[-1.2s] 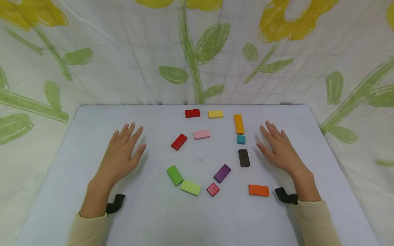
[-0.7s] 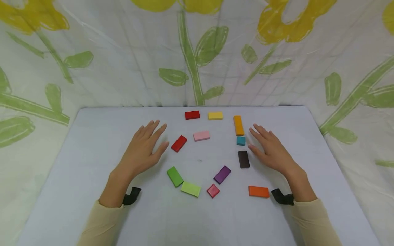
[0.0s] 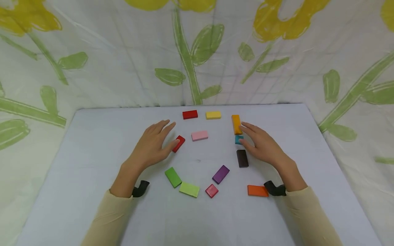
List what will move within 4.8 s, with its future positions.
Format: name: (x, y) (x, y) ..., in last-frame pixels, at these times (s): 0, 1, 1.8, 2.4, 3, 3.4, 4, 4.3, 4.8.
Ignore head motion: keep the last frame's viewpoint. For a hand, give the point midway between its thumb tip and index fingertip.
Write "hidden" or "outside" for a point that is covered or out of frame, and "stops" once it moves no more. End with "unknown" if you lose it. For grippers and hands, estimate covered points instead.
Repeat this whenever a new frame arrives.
left hand: (173, 134) (178, 132) (192, 128) (202, 124) (207, 123) (208, 123) (212, 123) (211, 125) (213, 126)
right hand: (238, 135) (234, 138) (235, 143) stops

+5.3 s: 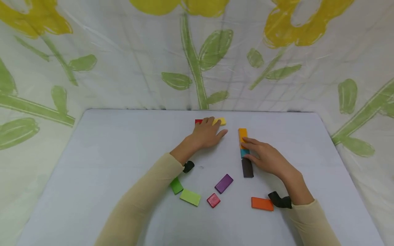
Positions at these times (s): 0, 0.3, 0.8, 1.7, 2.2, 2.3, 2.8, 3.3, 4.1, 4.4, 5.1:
red rectangular block: (203, 123) (202, 122) (205, 124) (212, 124) (214, 126) stops
yellow rectangular block: (219, 122) (218, 122) (221, 125) (228, 125) (230, 127) stops
left hand: (220, 126) (220, 126) (225, 130) (233, 132) (234, 135) (234, 136) (234, 136) (226, 136) (207, 157) (207, 168) (219, 186)
right hand: (241, 152) (241, 152) (241, 151) (240, 152) (240, 152) (240, 152) (240, 151) (240, 152) (240, 155) (241, 162) (244, 169)

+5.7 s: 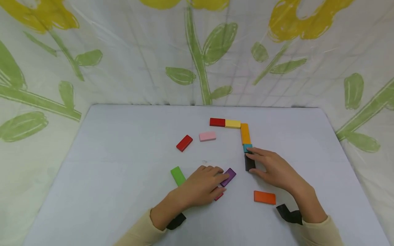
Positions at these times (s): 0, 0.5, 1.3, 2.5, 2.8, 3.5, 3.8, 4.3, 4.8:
red rectangular block: (184, 143) (184, 143) hidden (187, 143) (189, 141) (192, 139) (197, 138) hidden hidden
light pink rectangular block: (207, 136) (207, 136) (207, 136) (209, 136) (209, 136) (210, 136) (214, 137) (216, 137) (218, 137)
left hand: (225, 184) (223, 180) (201, 148) (204, 148) (204, 149) (208, 148) (211, 148) (206, 139) (211, 139)

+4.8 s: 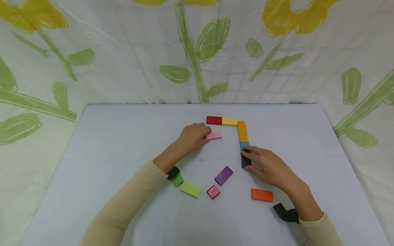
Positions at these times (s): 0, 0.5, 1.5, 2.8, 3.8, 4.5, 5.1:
light pink rectangular block: (214, 135) (220, 136) (230, 138) stops
left hand: (207, 137) (213, 139) (223, 140) (225, 140) (219, 138) (185, 156) (172, 175)

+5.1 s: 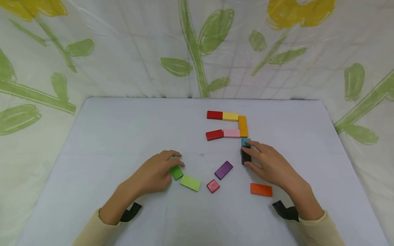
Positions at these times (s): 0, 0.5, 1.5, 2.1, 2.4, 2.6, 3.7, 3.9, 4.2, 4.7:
green rectangular block: (176, 171) (175, 169) (195, 155) (203, 149) (204, 149) (204, 149) (205, 148) (205, 147) stops
left hand: (172, 170) (176, 175) (193, 159) (202, 154) (202, 153) (201, 153) (201, 151) (201, 150) (201, 149) (200, 154)

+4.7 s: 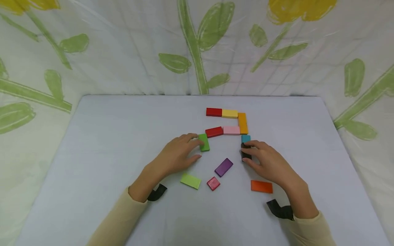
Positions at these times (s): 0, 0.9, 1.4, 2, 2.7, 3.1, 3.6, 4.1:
light lime green block: (191, 181) (191, 181) (194, 177) (205, 167) (209, 164) (210, 164) (213, 163) (212, 161)
left hand: (199, 152) (190, 184) (193, 179) (202, 169) (206, 164) (206, 163) (209, 163) (210, 171)

